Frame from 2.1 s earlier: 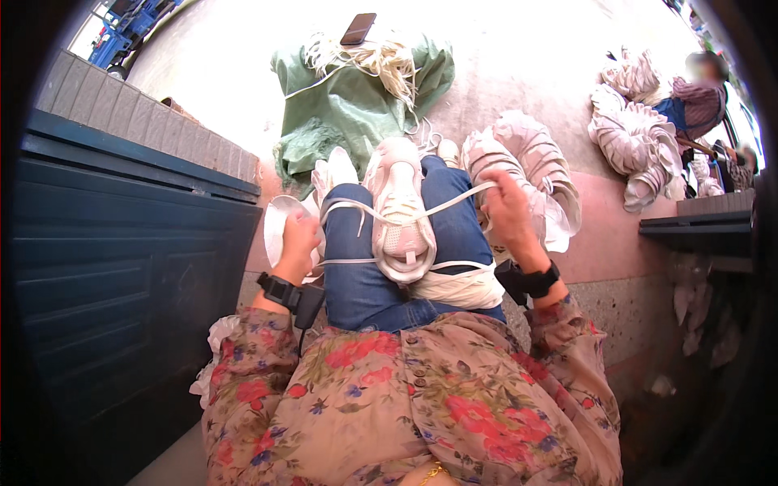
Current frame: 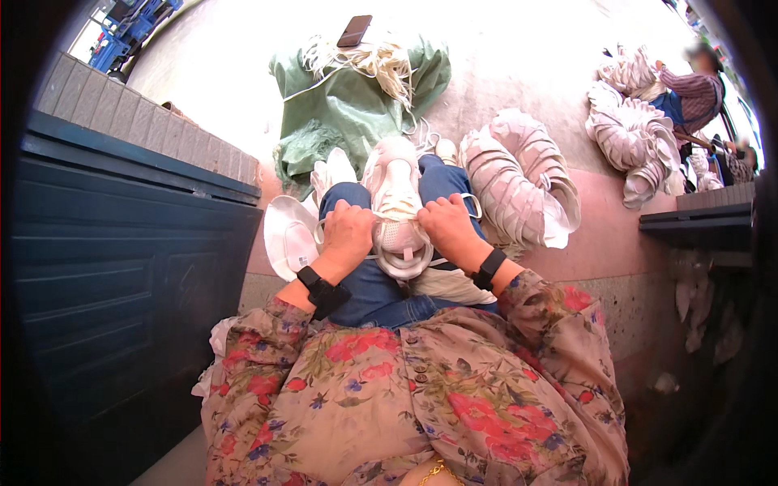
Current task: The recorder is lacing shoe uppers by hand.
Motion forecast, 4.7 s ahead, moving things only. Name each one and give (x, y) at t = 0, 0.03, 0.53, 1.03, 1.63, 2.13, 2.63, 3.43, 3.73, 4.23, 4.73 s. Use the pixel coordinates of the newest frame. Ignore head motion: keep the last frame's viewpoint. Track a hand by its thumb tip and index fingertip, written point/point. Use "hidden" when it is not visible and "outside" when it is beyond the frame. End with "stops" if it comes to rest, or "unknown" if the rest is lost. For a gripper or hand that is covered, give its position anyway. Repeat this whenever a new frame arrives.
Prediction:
left hand: (370, 223)/(368, 223) (371, 222)/(369, 223) (377, 229)/(373, 225) (372, 233)/(367, 227) (374, 217)/(374, 210) (356, 220)/(356, 219) (369, 228)/(364, 231) (406, 236)/(414, 225) (372, 183)/(383, 197) (350, 220)/(352, 229) (356, 234)/(357, 233)
right hand: (430, 225)/(429, 225) (431, 224)/(429, 224) (430, 229)/(432, 229) (432, 229)/(429, 222) (486, 173)/(472, 170) (394, 241)/(387, 243) (386, 230)/(390, 228) (559, 147)/(537, 129) (568, 93)/(551, 86) (444, 235)/(441, 234) (435, 234)/(436, 232)

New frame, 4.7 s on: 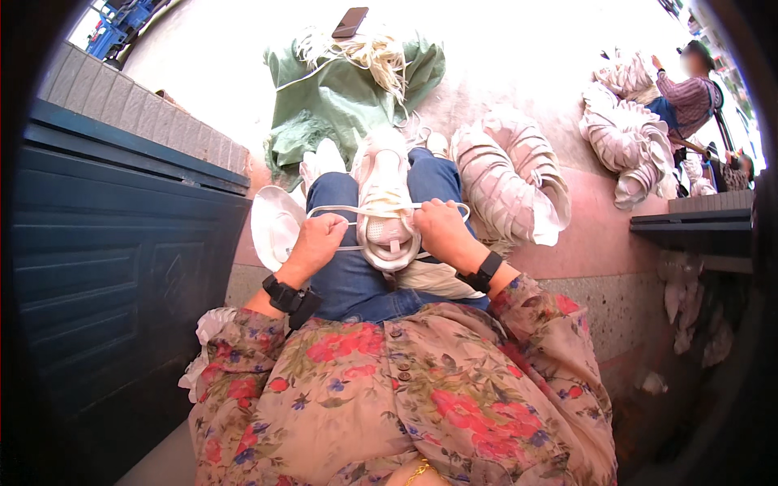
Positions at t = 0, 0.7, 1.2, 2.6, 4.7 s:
pink and white shoe upper: (276, 226) (276, 226) (276, 226) (276, 226) (377, 217)
left hand: (344, 224)/(344, 223) (356, 219)/(354, 222) (367, 226)/(362, 226) (310, 172)/(310, 168) (373, 272)/(367, 249)
right hand: (423, 227)/(424, 225) (418, 223)/(423, 225) (417, 225)/(424, 226) (438, 170)/(451, 148) (441, 227)/(423, 232)

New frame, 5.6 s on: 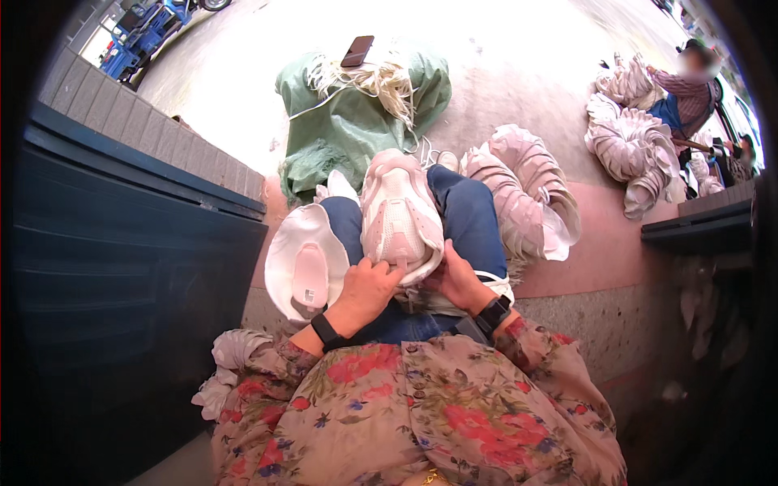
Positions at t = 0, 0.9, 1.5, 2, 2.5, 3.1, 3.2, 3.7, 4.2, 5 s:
white shoelace: hidden hidden (453, 272) (443, 213) (401, 216) (405, 221) (404, 221) (400, 223) (393, 215) (393, 218)
left hand: (394, 288)/(401, 268) (381, 274)/(370, 265) (448, 275)/(444, 270) (384, 215)/(387, 225) (391, 203)/(390, 207) (397, 223)/(391, 222) (396, 221)/(390, 220) (395, 222)/(388, 219) (389, 227)/(387, 222) (116, 263)/(118, 270)
right hand: (446, 243)/(426, 247) (425, 267)/(432, 256) (468, 275)/(469, 274) (505, 208)/(501, 208) (404, 218)/(407, 228) (415, 222)/(414, 222) (414, 223)/(415, 224) (408, 223)/(410, 225) (403, 219)/(398, 214) (611, 213)/(604, 202)

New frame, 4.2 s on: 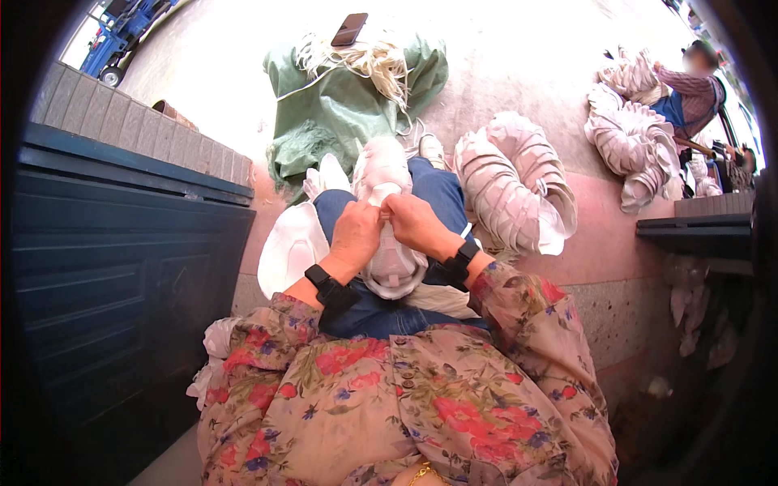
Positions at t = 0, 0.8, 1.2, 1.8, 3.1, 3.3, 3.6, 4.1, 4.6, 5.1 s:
white shoelace: (383, 209) (382, 220) (381, 220) (387, 217) (394, 217) (387, 217) (390, 218) (387, 222) (393, 219) (403, 208)
left hand: (379, 222)/(377, 216) (104, 267)/(106, 272) (105, 251)/(107, 242) (365, 223)/(365, 219) (376, 226)/(373, 222) (368, 218)/(363, 218) (379, 236)/(368, 224) (365, 232)/(366, 230) (384, 227)/(380, 222) (393, 227)/(392, 223)
right hand: (393, 213)/(388, 208) (612, 216)/(606, 204) (662, 198)/(658, 189) (417, 217)/(416, 212) (410, 221)/(412, 218) stops

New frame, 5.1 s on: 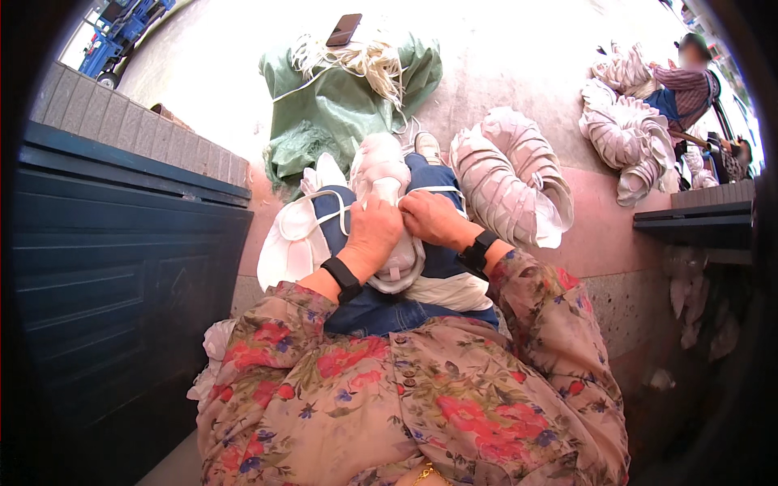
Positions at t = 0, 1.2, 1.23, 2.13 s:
left hand: (391, 221)/(390, 218) (376, 231)/(379, 220) (379, 235)/(383, 220) (402, 215)/(401, 210)
right hand: (408, 215)/(408, 212) (392, 240)/(398, 239) (398, 247)/(404, 245) (401, 204)/(388, 203)

